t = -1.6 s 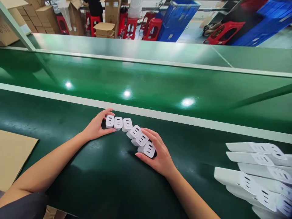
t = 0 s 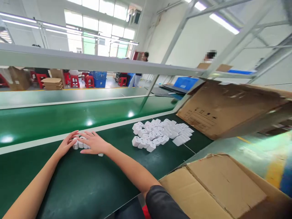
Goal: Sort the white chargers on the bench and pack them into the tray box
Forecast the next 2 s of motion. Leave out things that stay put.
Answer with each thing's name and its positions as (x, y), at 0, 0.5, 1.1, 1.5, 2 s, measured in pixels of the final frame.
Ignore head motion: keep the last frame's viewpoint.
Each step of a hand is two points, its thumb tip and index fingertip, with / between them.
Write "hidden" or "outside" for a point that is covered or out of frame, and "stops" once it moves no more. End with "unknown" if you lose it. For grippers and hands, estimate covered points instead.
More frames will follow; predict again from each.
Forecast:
white charger shell: (75, 144) (76, 141) (77, 141) (87, 146) (91, 147)
row of white charger shells: (86, 144) (109, 140) (133, 132) stops
left hand: (77, 138)/(79, 131) (82, 142)/(83, 136) (82, 143)/(83, 136) (90, 143)/(91, 133) (90, 154)/(94, 135)
right hand: (82, 153)/(77, 139) (106, 137)/(102, 129) (131, 128)/(129, 122) (93, 150)/(90, 135) (88, 154)/(91, 139)

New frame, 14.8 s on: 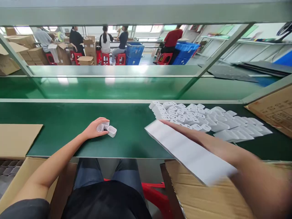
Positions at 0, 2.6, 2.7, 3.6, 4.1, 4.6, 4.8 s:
white charger shell: (100, 128) hidden hidden (95, 119) (91, 120) (87, 118) (86, 119)
row of white charger shells: (187, 151) hidden hidden (104, 103) (94, 105) stops

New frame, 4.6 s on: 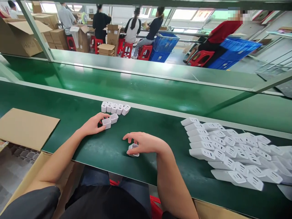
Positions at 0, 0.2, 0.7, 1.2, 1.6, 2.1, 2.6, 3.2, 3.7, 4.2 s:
white charger shell: (106, 123) (104, 123) (105, 123) (103, 121) (103, 123) hidden hidden (100, 119) hidden hidden
white charger shell: (114, 118) (114, 118) (114, 118) (114, 118) (113, 125) (113, 125) (111, 125) (106, 114) hidden hidden
white charger shell: (134, 150) (133, 145) (126, 126) (124, 124) (125, 123) (125, 120) (121, 124) (112, 117) hidden hidden
left hand: (105, 126)/(109, 117) (103, 121)/(106, 117) (106, 125)/(108, 120) (108, 126)/(109, 117) (109, 128)/(112, 116) (114, 128)/(110, 120) (113, 128)/(112, 115) (107, 120)/(102, 114) unknown
right hand: (129, 153)/(124, 142) (133, 145)/(123, 137) (125, 131)/(122, 121) (117, 124)/(117, 116) (115, 126)/(117, 125) (121, 129)/(119, 117) (119, 127)/(116, 118) (108, 124)/(112, 112) unknown

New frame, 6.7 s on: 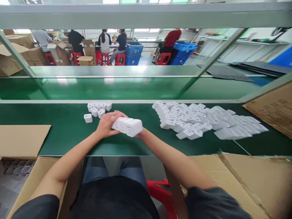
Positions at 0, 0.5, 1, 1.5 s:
row of white charger shells: (127, 126) (99, 122) (90, 118) (88, 118)
white charger shell: hidden (106, 127) (106, 127) (113, 123)
left hand: (122, 132)/(121, 115) (101, 126)/(101, 118) (103, 139)/(106, 125) (110, 125)/(111, 125)
right hand: (120, 122)/(114, 113) (110, 118)/(107, 117) (116, 120)/(112, 108) (114, 121)/(111, 110)

